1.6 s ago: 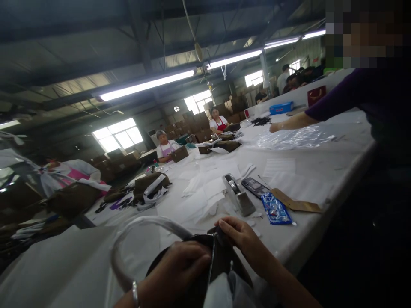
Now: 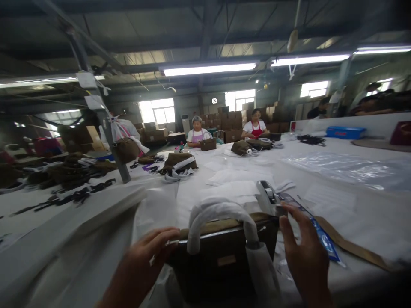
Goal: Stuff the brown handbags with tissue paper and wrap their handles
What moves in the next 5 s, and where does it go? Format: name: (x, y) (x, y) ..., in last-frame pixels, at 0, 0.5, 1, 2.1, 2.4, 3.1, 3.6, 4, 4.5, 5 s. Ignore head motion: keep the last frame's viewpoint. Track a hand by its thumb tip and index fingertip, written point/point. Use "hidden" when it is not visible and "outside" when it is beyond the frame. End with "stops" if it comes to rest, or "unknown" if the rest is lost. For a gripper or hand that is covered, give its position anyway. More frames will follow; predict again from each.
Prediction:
brown handbag with wrapped handles: (222, 265) (233, 265) (233, 268) (218, 242) (215, 237) (203, 264) (202, 262) (202, 267) (202, 270) (201, 279)
white serrated handle tie: hidden hidden hidden (258, 228) (259, 227) (210, 226) (224, 211) (203, 200) (205, 201) (197, 204)
right hand: (281, 218)/(281, 206) (262, 237)/(256, 261) (252, 245)/(244, 229) (267, 234)/(261, 236) (267, 227)/(260, 229) (210, 228)/(204, 221) (230, 220)/(220, 203) (204, 203)/(201, 206) (202, 202)/(211, 191) (205, 212)/(196, 216)

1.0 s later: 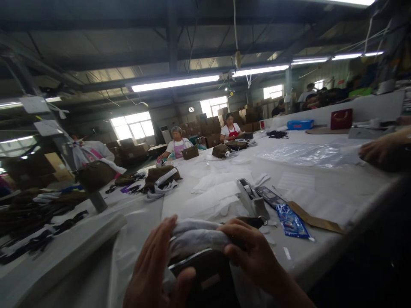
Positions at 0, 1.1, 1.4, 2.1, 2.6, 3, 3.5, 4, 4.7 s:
brown handbag with wrapped handles: (205, 278) (195, 259) (192, 255) (190, 279) (188, 271) (188, 273) (188, 273) (185, 280) (193, 263)
white serrated handle tie: hidden (241, 229) (240, 228) (194, 236) (205, 215) (184, 209) (185, 210) (176, 214) (189, 234)
right hand: (223, 248)/(216, 234) (250, 230)/(246, 234) (244, 225)/(240, 228) (184, 242)/(182, 236) (195, 230)/(186, 215) (169, 219)/(169, 222) (168, 219)/(178, 205) (170, 228)/(160, 235) (226, 232)/(222, 221)

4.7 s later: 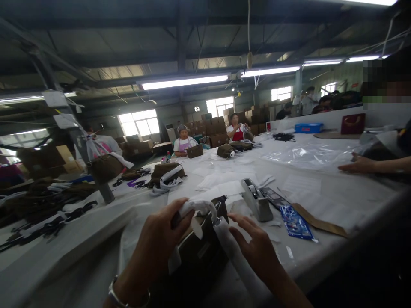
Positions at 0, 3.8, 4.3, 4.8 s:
brown handbag with wrapped handles: (199, 252) (207, 244) stops
white serrated handle tie: (196, 226) (227, 212) stops
right hand: (232, 226)/(229, 216) (288, 220)/(280, 215) (296, 261)/(285, 253) (238, 249)/(238, 254)

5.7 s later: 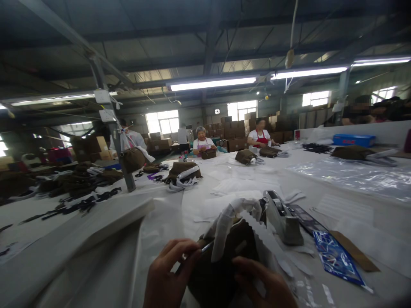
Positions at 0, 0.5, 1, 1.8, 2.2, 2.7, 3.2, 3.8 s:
brown handbag with wrapped handles: (222, 261) (219, 248) stops
brown cardboard hang tag: hidden hidden hidden (228, 241) (227, 241) (236, 238) stops
left hand: (197, 251)/(198, 251) (220, 270)/(223, 273) (225, 276)/(227, 276) (223, 276)/(231, 273) (223, 276)/(231, 276) (225, 277)/(232, 279) (225, 278)/(232, 283) (226, 279)/(231, 284)

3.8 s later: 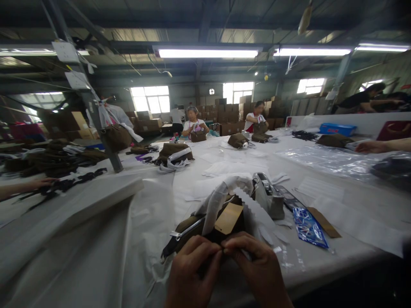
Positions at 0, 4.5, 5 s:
left hand: (217, 252)/(222, 256) (249, 247)/(255, 243) unknown

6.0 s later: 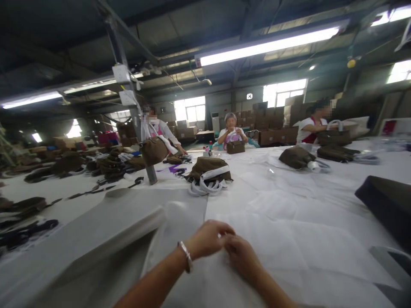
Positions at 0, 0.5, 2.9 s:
brown handbag with wrapped handles: (210, 173) (210, 172) outside
left hand: (233, 239)/(235, 239) (218, 184)/(216, 181) unknown

